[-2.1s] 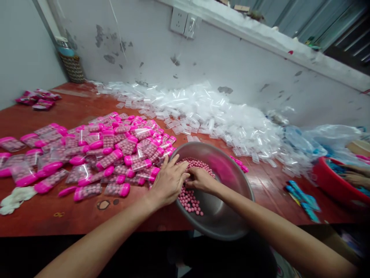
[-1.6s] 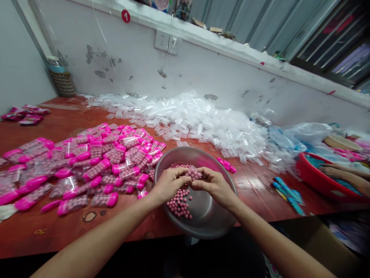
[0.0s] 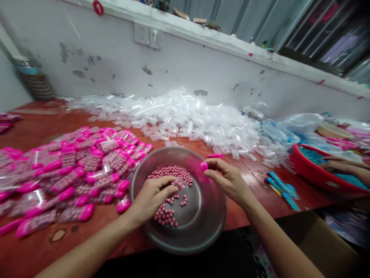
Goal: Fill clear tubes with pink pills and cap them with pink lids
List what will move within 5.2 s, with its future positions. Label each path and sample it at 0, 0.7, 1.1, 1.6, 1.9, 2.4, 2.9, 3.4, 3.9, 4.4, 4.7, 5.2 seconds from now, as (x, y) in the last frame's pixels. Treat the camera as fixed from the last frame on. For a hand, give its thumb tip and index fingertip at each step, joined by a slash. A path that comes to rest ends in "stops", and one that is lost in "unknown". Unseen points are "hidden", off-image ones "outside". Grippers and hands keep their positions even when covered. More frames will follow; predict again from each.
clear plastic tube: (177, 184) (170, 201) (164, 194) (167, 199) (143, 166) hidden hidden hidden hidden hidden hidden hidden
pink plastic lid: (205, 166) (179, 198) (182, 189) (177, 197) (152, 159) hidden hidden hidden hidden hidden hidden hidden
clear plastic tube: hidden hidden hidden hidden hidden hidden hidden (159, 168) (192, 202) (166, 189) (159, 186) (168, 184)
left hand: (178, 187)/(184, 183) (173, 200)/(180, 202) (170, 189)/(178, 184) (172, 198)/(175, 207) (142, 164)/(149, 155) (119, 167)/(124, 156) (122, 167)/(127, 155) (156, 165)/(162, 166) (154, 184)/(161, 180) (149, 180)/(156, 177) (145, 178)/(153, 172) (168, 187)/(174, 182)
right hand: (206, 171)/(202, 165) (182, 204)/(179, 201) (197, 194)/(193, 183) (178, 192)/(175, 188) (175, 155)/(170, 155) (176, 144)/(168, 143) unknown

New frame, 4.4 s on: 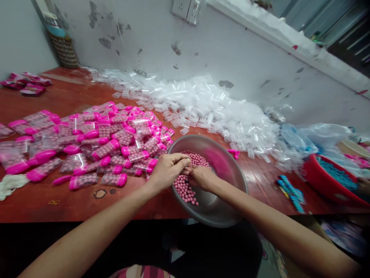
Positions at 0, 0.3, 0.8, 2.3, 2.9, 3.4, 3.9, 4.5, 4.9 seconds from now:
clear plastic tube: (188, 172) (185, 168) (209, 167) (211, 167) (216, 176) (211, 176) (214, 188) (209, 177) (209, 181)
pink plastic lid: (236, 154) (236, 154) (236, 154) (247, 150) (227, 185) (222, 178) (226, 189) (225, 176) (229, 178)
left hand: (191, 161)/(194, 159) (188, 159)/(191, 155) (213, 170)/(215, 167) (210, 157)/(213, 163) (223, 177)/(221, 178) (216, 177)/(220, 183) (219, 188)/(224, 189) (214, 171)/(218, 172) (215, 174)/(221, 173)
right hand: (191, 181)/(189, 176) (184, 176)/(181, 171) (209, 175)/(207, 165) (245, 150)/(245, 149) (230, 174)/(222, 169) (221, 180)/(218, 172) (227, 198)/(222, 190) (246, 184)/(234, 171) (259, 171)/(234, 166)

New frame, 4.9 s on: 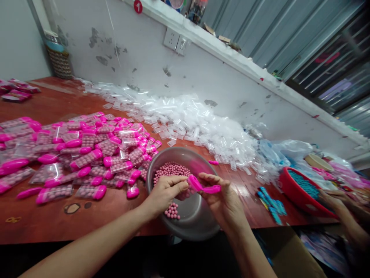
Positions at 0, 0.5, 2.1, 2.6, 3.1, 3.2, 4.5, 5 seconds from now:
clear plastic tube: hidden hidden (172, 139) (182, 160) (191, 192) (189, 195) (188, 177) (185, 180)
left hand: (190, 183)/(197, 183) (192, 185)/(199, 188) (143, 162)/(147, 150) (177, 159)/(180, 157) (186, 177)/(188, 179) (181, 174)/(183, 174) (193, 184)/(192, 179) (187, 183)/(192, 177)
right hand: (226, 180)/(207, 176) (204, 182)/(196, 175) (172, 136)/(172, 137) (181, 168)/(185, 159) (193, 196)/(189, 185) (193, 199)/(190, 190) (191, 184)/(190, 177) (187, 194)/(180, 187)

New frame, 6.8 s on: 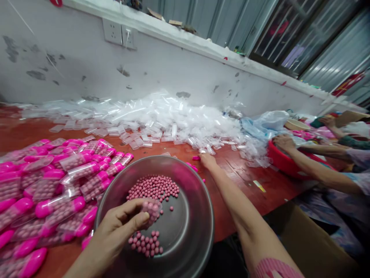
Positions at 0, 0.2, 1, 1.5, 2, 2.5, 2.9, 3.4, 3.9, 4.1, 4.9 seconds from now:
clear plastic tube: (150, 211) (152, 211) (146, 216) (141, 230) (148, 233) (145, 224) (145, 223) hidden hidden hidden hidden
pink plastic lid: (197, 158) (201, 156) (157, 198) (157, 208) (160, 223) (155, 199) (154, 199) hidden hidden hidden hidden
clear plastic tube: hidden hidden hidden hidden hidden hidden hidden hidden (202, 151) (202, 155) (156, 217)
left hand: (151, 215)/(157, 206) (152, 214)/(157, 206) (147, 221)/(152, 209) (146, 234)/(158, 230) (153, 240)/(160, 249) (146, 221)/(153, 214) (148, 219)/(153, 215) (82, 166)/(80, 151) (123, 197)/(129, 182) (125, 197)/(129, 183) (120, 198)/(127, 188)
right hand: (197, 158)/(198, 155) (199, 160)/(201, 160) (158, 222)/(157, 205) (156, 235)/(152, 225) (160, 245)/(143, 213) (147, 239)/(154, 194) (147, 223)/(151, 191) (210, 170)/(210, 164) (202, 154)/(204, 152) (202, 158)/(204, 155) (158, 219)/(161, 214)

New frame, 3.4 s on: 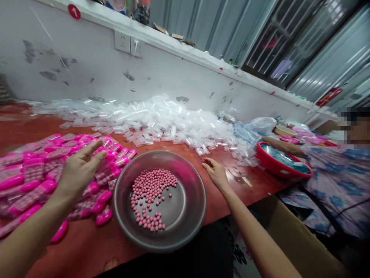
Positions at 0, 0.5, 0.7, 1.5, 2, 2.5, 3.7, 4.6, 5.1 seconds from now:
clear plastic tube: hidden (199, 150) (198, 153) (158, 201) (143, 183) (154, 179) (166, 198) (167, 194) (162, 194)
left hand: (108, 149)/(103, 140) (134, 178)/(140, 167) (136, 179)/(138, 169) (132, 178)/(137, 173) (129, 177)/(136, 170) (154, 185)/(159, 176) (167, 201)/(168, 199) (168, 198)/(169, 193) (165, 190)/(163, 184)
right hand: (204, 163)/(204, 159) (198, 152)/(200, 151) (198, 156)/(200, 154) (161, 202)/(163, 198) (137, 188)/(138, 185) (156, 189)/(156, 181) (168, 205)/(168, 197) (168, 202)/(165, 195) (177, 192)/(176, 178)

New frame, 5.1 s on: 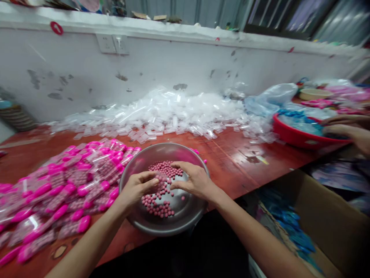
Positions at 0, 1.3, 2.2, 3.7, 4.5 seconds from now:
clear plastic tube: (161, 184) (160, 180) (153, 187) (148, 185) (146, 186)
pink plastic lid: hidden (212, 161) (163, 193) (161, 181) (153, 180)
left hand: (162, 180)/(163, 174) (161, 179)/(162, 174) (152, 185)/(159, 177) stops
right hand: (174, 180)/(173, 167) (211, 161)/(215, 161) (163, 183)/(161, 175) (172, 185)/(170, 173) (153, 174)/(152, 169)

